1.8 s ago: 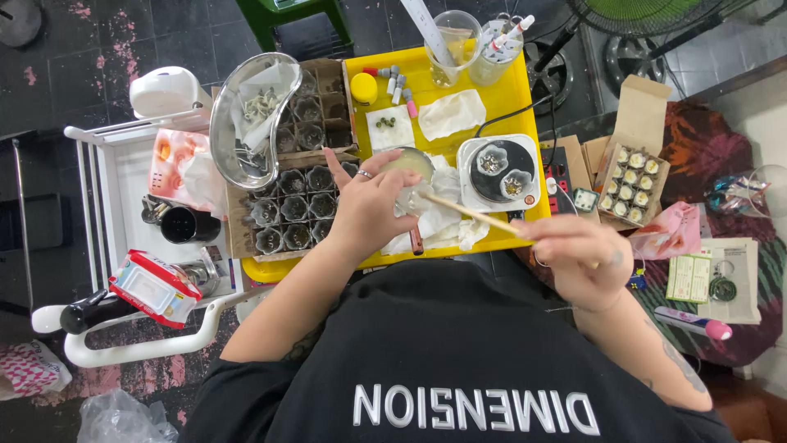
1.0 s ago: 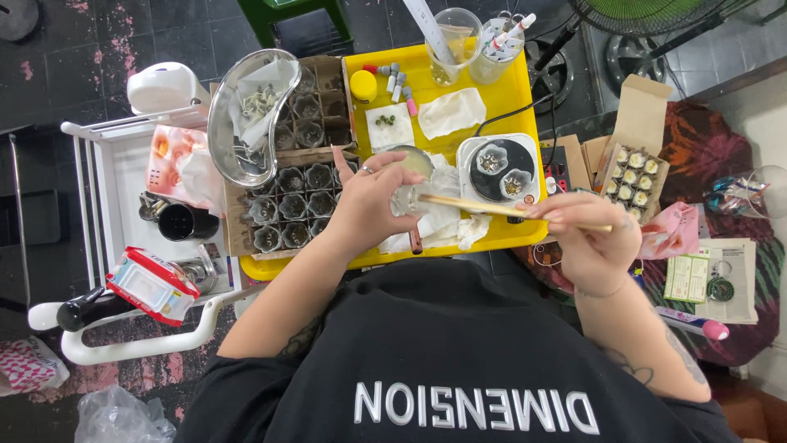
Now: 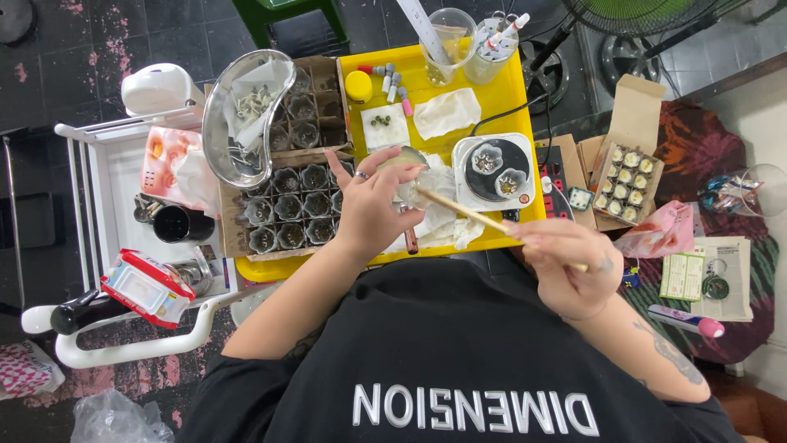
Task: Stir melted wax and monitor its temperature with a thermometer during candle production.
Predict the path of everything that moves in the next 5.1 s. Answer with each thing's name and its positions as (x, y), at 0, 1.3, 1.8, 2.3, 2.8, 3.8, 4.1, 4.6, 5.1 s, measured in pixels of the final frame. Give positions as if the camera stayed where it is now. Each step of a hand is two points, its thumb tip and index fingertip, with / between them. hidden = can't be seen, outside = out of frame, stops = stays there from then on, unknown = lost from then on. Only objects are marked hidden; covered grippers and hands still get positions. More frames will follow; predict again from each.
pair of wooden chopsticks: (499, 228) (504, 227) (513, 233) (511, 235) (518, 235) (502, 233) (504, 237) (505, 243) (521, 229)
flower-shaped glass candle cup: (409, 193) (412, 193) (413, 196) (412, 199) (413, 201) (414, 201) (415, 204) (416, 205) (420, 211)
left hand: (421, 210)/(417, 176) (422, 212)/(419, 177) (422, 212)/(420, 180) (423, 216)/(421, 184) (424, 218)/(421, 186) (426, 216)/(423, 184) (429, 211)/(419, 191) (428, 216)/(419, 195) (427, 237)/(428, 200)
right hand: (530, 241)/(537, 238) (533, 241)/(539, 247) (545, 247)/(555, 249) (543, 248)/(545, 250) (549, 243)/(556, 245) (527, 248)/(540, 247) (530, 249)/(534, 255) (526, 271)/(538, 270) (550, 245)/(554, 248)

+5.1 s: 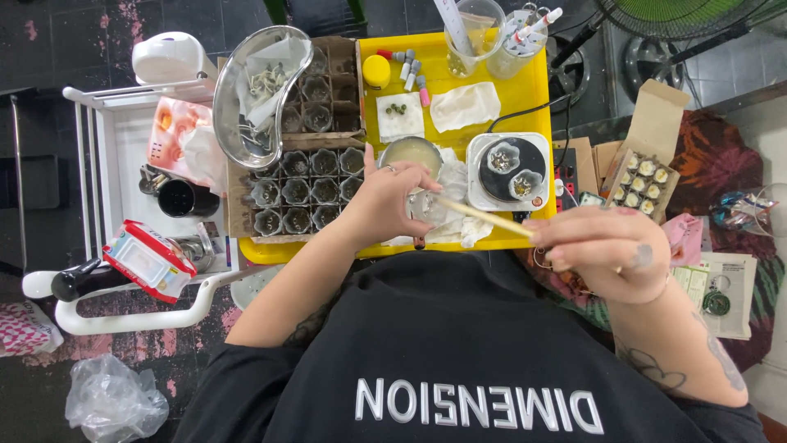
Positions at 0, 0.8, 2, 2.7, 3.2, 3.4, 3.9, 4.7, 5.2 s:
pair of wooden chopsticks: (526, 231) (526, 222) (537, 194) (537, 192) (537, 206) (534, 205) (541, 167) (500, 232) (489, 257)
flower-shaped glass candle cup: (424, 204) (422, 210) (430, 214) (428, 234) (425, 234) (425, 232) (431, 204) stops
left hand: (429, 232)/(434, 194) (424, 241)/(429, 204) (427, 236)/(443, 206) (411, 253)/(435, 226) (409, 250)/(430, 225) (410, 249)/(430, 223) (431, 229)/(434, 191) stops
right hand: (555, 251)/(559, 254) (558, 230)/(560, 231) (573, 188)/(584, 188) (590, 185)/(586, 182) (587, 199)/(583, 200) (581, 200)/(579, 204) (582, 143)/(588, 150) (522, 254)/(516, 256) (508, 300)/(505, 293)

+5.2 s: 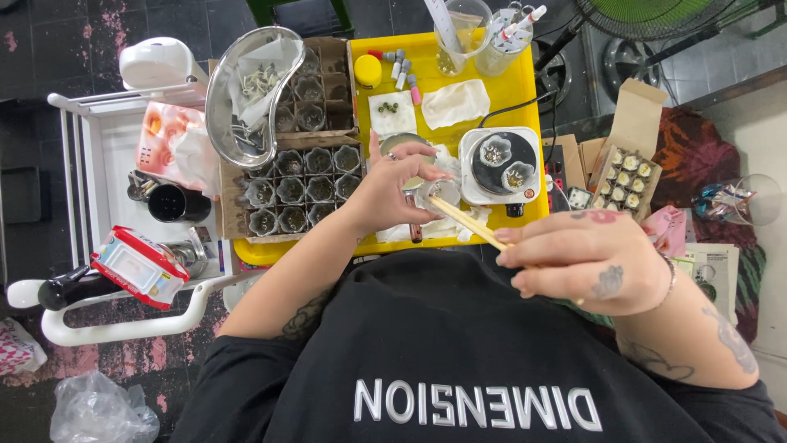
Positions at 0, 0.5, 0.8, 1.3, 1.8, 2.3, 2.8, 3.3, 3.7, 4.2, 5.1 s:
pair of wooden chopsticks: (504, 249) (510, 253) (515, 242) (543, 219) (651, 158) (645, 142) (641, 147) (616, 158) (594, 159) (609, 153) (526, 201)
flower-shaped glass candle cup: (438, 197) (439, 196) (441, 193) (453, 184) (550, 148) (553, 142) (549, 150) (538, 150) stops
flower-shaped glass candle cup: (496, 150) (496, 150) (496, 150) (496, 150) (496, 150) (496, 150) (496, 150) (496, 150) (485, 164) stops
left hand: (438, 222)/(434, 185) (434, 219)/(437, 186) (435, 212)/(429, 187) (451, 207)/(447, 174) (543, 172)/(558, 131) (545, 167)/(547, 139) (536, 173)/(542, 141) (527, 182)/(523, 124) (478, 191)/(485, 148) (479, 186)/(481, 151) (475, 188)/(480, 156)
right hand: (525, 291)/(523, 283) (539, 287)/(532, 285) (534, 269)/(535, 265) (562, 236)/(571, 236) (667, 159)/(678, 159) (654, 143)/(663, 134) (648, 151)/(659, 140) (622, 160)/(631, 150) (594, 169)/(598, 158) (626, 155)/(636, 146) (543, 229)/(530, 229)

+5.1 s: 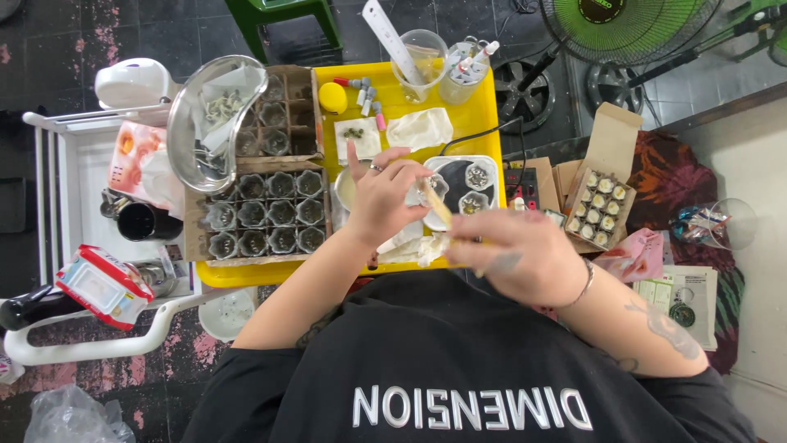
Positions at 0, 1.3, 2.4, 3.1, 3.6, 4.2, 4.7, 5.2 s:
pair of wooden chopsticks: (453, 226) (401, 260) (437, 246) (459, 208) (486, 203) (481, 210) (470, 209) (462, 212)
flower-shaped glass candle cup: (430, 188) (390, 195) (380, 197) (370, 206) (359, 191) (344, 181) hidden hidden
left hand: (427, 208)/(427, 178) (395, 213)/(389, 185) (386, 204)/(378, 189) (381, 228)/(374, 192) (366, 220)/(357, 186) (349, 199)/(357, 174) (361, 160)/(359, 158) (368, 163)/(363, 165)
right hand: (470, 254)/(453, 254) (412, 307)/(399, 296) (445, 270)/(441, 265) (492, 199)/(488, 186) (543, 202)/(540, 189) (529, 208)/(526, 198) (502, 205)/(500, 197) (487, 207)/(483, 199)

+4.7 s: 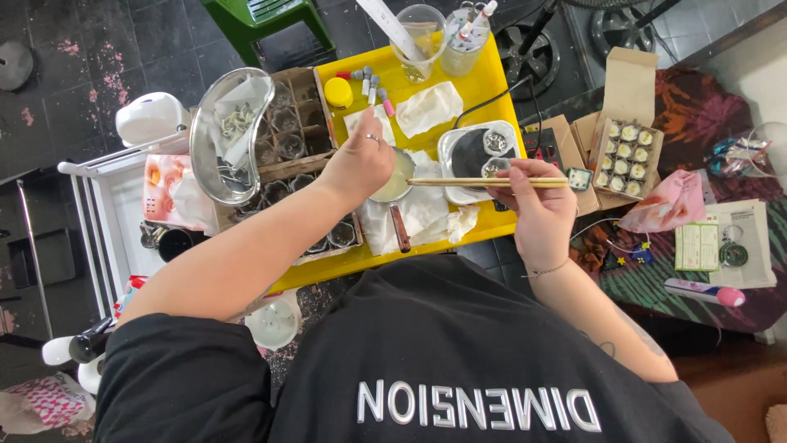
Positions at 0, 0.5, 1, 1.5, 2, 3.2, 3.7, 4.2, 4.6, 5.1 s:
pair of wooden chopsticks: (488, 182) (481, 186) (463, 186) (442, 196) (439, 197) (463, 193) (447, 192) (448, 184) (436, 215) (469, 199)
left hand: (372, 155)/(370, 153) (379, 157)/(375, 160) (374, 153)/(376, 156) (376, 157)/(380, 159) (372, 161)/(376, 162) (320, 100)/(298, 61) (337, 155)/(320, 134) (352, 195)/(340, 176) (356, 199)/(347, 182) (358, 200)/(349, 181)
right hand: (520, 172)/(517, 164) (505, 177)/(500, 170) (483, 190)/(478, 183) (450, 206)/(445, 199) (446, 205)/(442, 197) (478, 201)/(472, 193) (454, 208)/(447, 197) (459, 195)/(456, 183) (474, 255)/(449, 250) (486, 212)/(485, 202)

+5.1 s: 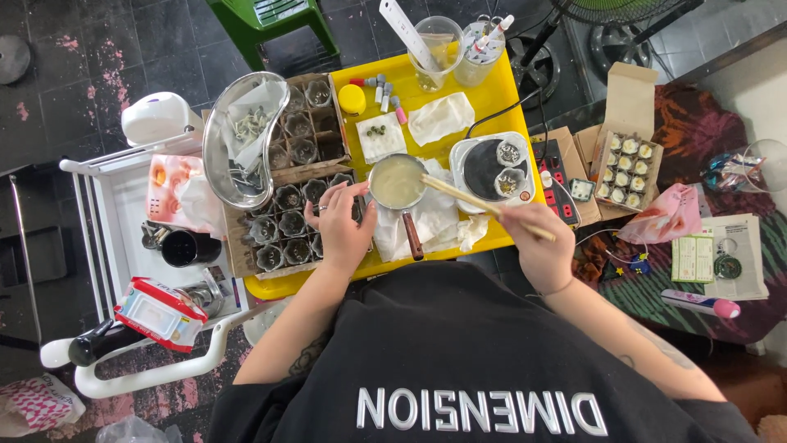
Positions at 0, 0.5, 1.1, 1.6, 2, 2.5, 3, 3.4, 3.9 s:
pair of wooden chopsticks: (488, 208) (495, 203) (483, 204) (459, 216) (458, 230) (486, 202) (501, 204) (482, 204) (542, 197)
right hand: (504, 221)/(504, 211) (522, 204)/(519, 197) (505, 206)/(505, 197) (472, 240)/(465, 232) (489, 269)/(474, 263) (511, 209)/(510, 200) (529, 207)/(529, 200) (506, 212)/(506, 208) (585, 208)/(587, 201)

